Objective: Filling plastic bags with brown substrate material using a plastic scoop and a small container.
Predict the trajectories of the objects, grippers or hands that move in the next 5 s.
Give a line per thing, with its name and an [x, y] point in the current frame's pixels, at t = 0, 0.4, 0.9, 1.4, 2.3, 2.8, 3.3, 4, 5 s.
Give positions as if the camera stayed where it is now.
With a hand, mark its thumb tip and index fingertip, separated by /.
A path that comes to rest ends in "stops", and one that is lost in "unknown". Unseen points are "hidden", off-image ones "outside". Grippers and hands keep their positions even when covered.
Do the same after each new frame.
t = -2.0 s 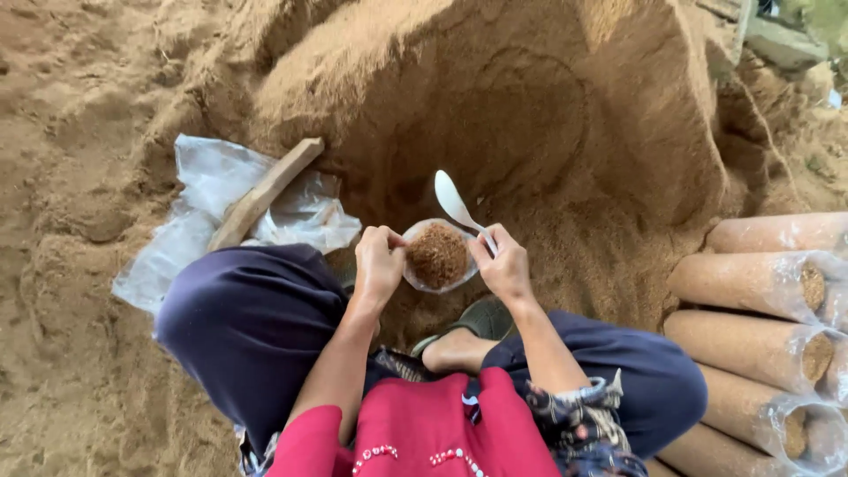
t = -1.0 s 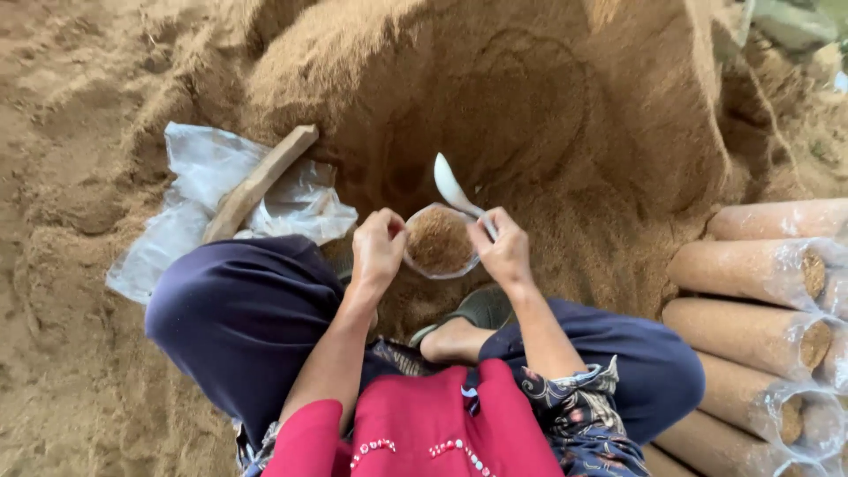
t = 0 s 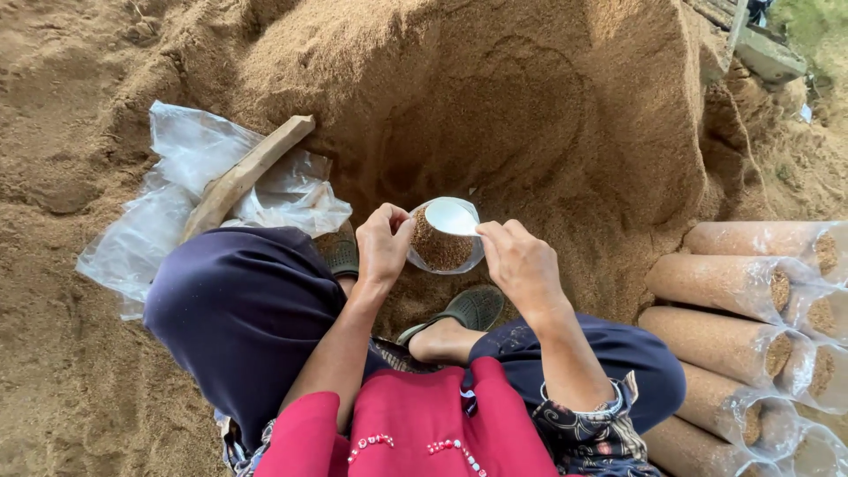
white plastic scoop: [456, 219] [451, 223] [435, 223] [440, 222] [434, 236] [441, 140] [450, 199] [456, 172] [433, 223]
left hand: [413, 225]/[410, 224] [411, 223]/[407, 222] [409, 218]/[407, 218] [411, 219]/[395, 221] [404, 227]/[400, 245] [412, 248]/[399, 256] [408, 210]/[401, 209] [407, 225]/[400, 207] [412, 235]/[396, 203]
right hand: [482, 238]/[479, 233] [476, 245]/[474, 242] [458, 238]/[462, 240] [467, 239]/[464, 231] [467, 245]/[461, 233] [458, 204]/[467, 180] [469, 238]/[474, 229] [474, 213]/[481, 207] [465, 242]/[465, 238]

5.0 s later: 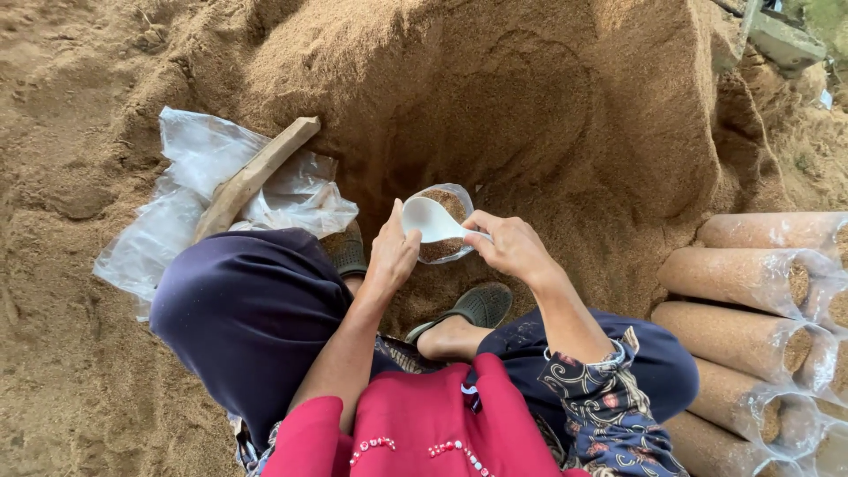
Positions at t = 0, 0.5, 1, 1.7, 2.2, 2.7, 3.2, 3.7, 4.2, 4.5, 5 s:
white plastic scoop: [435, 221] [457, 218] [487, 203] [528, 95] [497, 188] [447, 216] [519, 181] [551, 131] [507, 174] [462, 226] [476, 179]
clear bag filled with brown substrate: [440, 225] [438, 230] [430, 240] [426, 239] [437, 227] [435, 229] [430, 238] [428, 241] [437, 228] stops
left hand: [415, 233]/[398, 202] [416, 241]/[397, 204] [414, 232]/[393, 202] [411, 227]/[397, 200] [410, 207]/[402, 192] [405, 212]/[397, 199] [418, 218]/[399, 195] [416, 233]/[407, 200] [400, 209]/[393, 193] [396, 214]/[392, 201] [424, 231]/[395, 227]
right hand: [467, 239]/[467, 235] [503, 233]/[496, 230] [509, 209]/[507, 211] [544, 116]/[544, 115] [528, 203]/[524, 193] [492, 219]/[487, 234] [543, 198]/[541, 196] [557, 150]/[559, 148] [538, 195]/[534, 186] [494, 243]/[491, 233] [470, 217]/[486, 222]

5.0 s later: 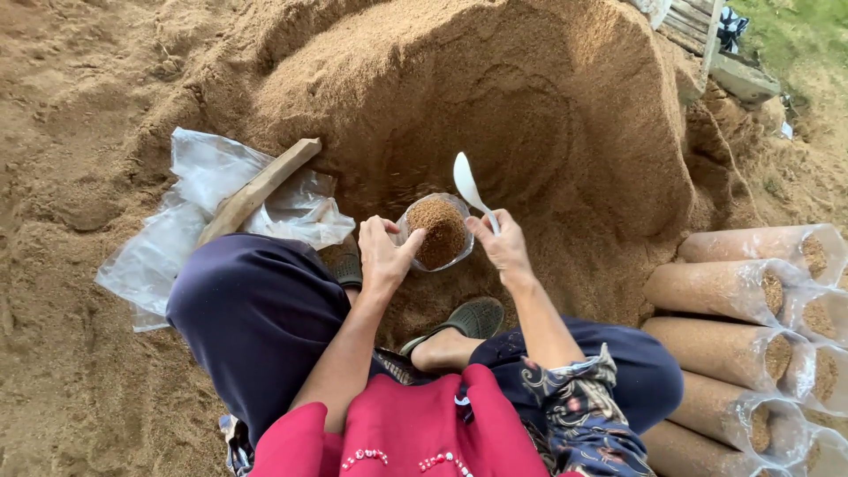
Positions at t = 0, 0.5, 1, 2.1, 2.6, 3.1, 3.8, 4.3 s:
white plastic scoop: [469, 187] [457, 200] [484, 189] [451, 182] [439, 197] [457, 190] [455, 197] [578, 171]
clear bag filled with brown substrate: [436, 232] [437, 239] [437, 235] [434, 234] [431, 238] [433, 235] [450, 228] [545, 212]
left hand: [423, 235]/[396, 232] [408, 240]/[397, 247] [400, 226]/[390, 241] [404, 241]/[392, 250] [396, 230]/[393, 241] [397, 229]/[395, 240] [412, 230]/[403, 215] [517, 198]/[489, 176]
right hand: [464, 221]/[479, 227] [466, 240]/[471, 245] [483, 230]/[480, 242] [462, 224]/[467, 228] [458, 232]/[462, 235] [464, 231]/[470, 235] [469, 233]/[466, 237] [574, 226]/[566, 216]

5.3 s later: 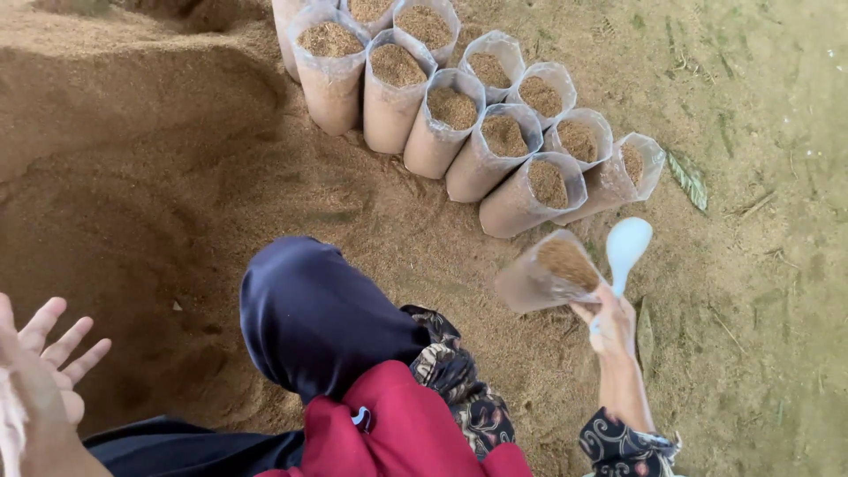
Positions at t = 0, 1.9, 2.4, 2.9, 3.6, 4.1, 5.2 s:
white plastic scoop: [624, 252] hidden outside outside outside outside outside
clear bag filled with brown substrate: [549, 273] [526, 300] hidden hidden hidden hidden hidden
left hand: outside [59, 392]/[28, 346] [56, 442]/outside outside [121, 475]/[87, 468] outside outside

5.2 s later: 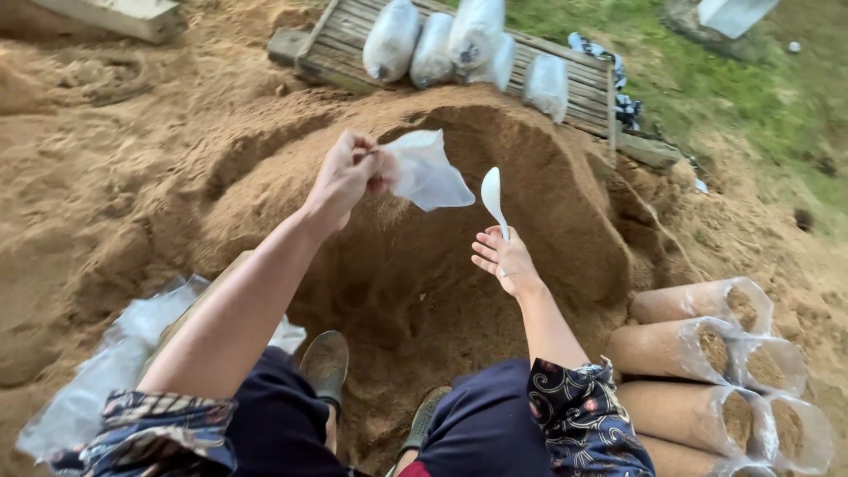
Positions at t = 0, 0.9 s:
white plastic scoop: [493, 199] [543, 203]
empty clear plastic bag: [427, 172] [457, 224]
left hand: [377, 151]/[372, 148] [377, 202]/[375, 190]
right hand: [494, 231]/[490, 230] [540, 237]/[542, 230]

